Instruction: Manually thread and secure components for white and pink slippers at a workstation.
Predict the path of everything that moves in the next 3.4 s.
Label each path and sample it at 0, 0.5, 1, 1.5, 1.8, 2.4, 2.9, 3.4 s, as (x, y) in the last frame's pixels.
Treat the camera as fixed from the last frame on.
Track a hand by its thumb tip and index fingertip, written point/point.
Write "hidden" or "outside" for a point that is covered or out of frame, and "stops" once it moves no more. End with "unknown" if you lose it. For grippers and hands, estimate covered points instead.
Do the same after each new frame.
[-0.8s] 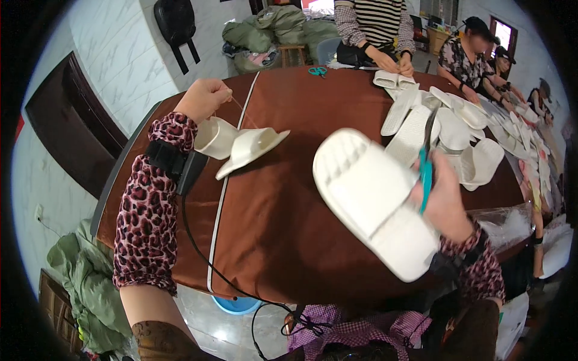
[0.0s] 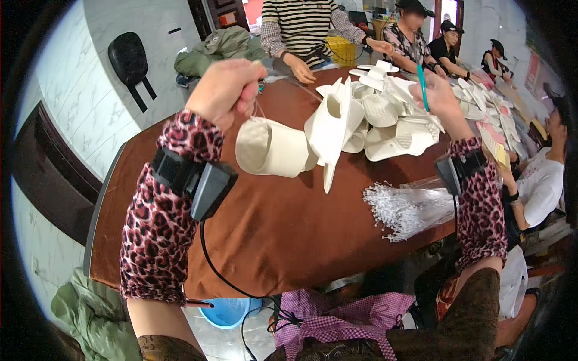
teal-handled scissors: (422, 83) (358, 146) (369, 209) (359, 255) (343, 292) (332, 300) (330, 287) (336, 286)
string-tied pair of white slippers: (303, 143) (291, 153) (338, 257) (319, 248) (309, 245) (306, 236) (304, 231) (293, 216)
left hand: (258, 67)/(260, 77) (270, 92)/(273, 103) (344, 205)/(351, 207) (289, 270)/(295, 266) (270, 276)/(279, 274) (257, 267)/(266, 266) (248, 255)/(257, 254) (225, 228)/(230, 234)
right hand: (409, 84)/(417, 88) (343, 172)/(347, 165) (356, 225)/(349, 221) (349, 270)/(344, 266) (341, 311)/(334, 302) (330, 319)/(322, 303) (327, 302)/(325, 300) (332, 296)/(338, 295)

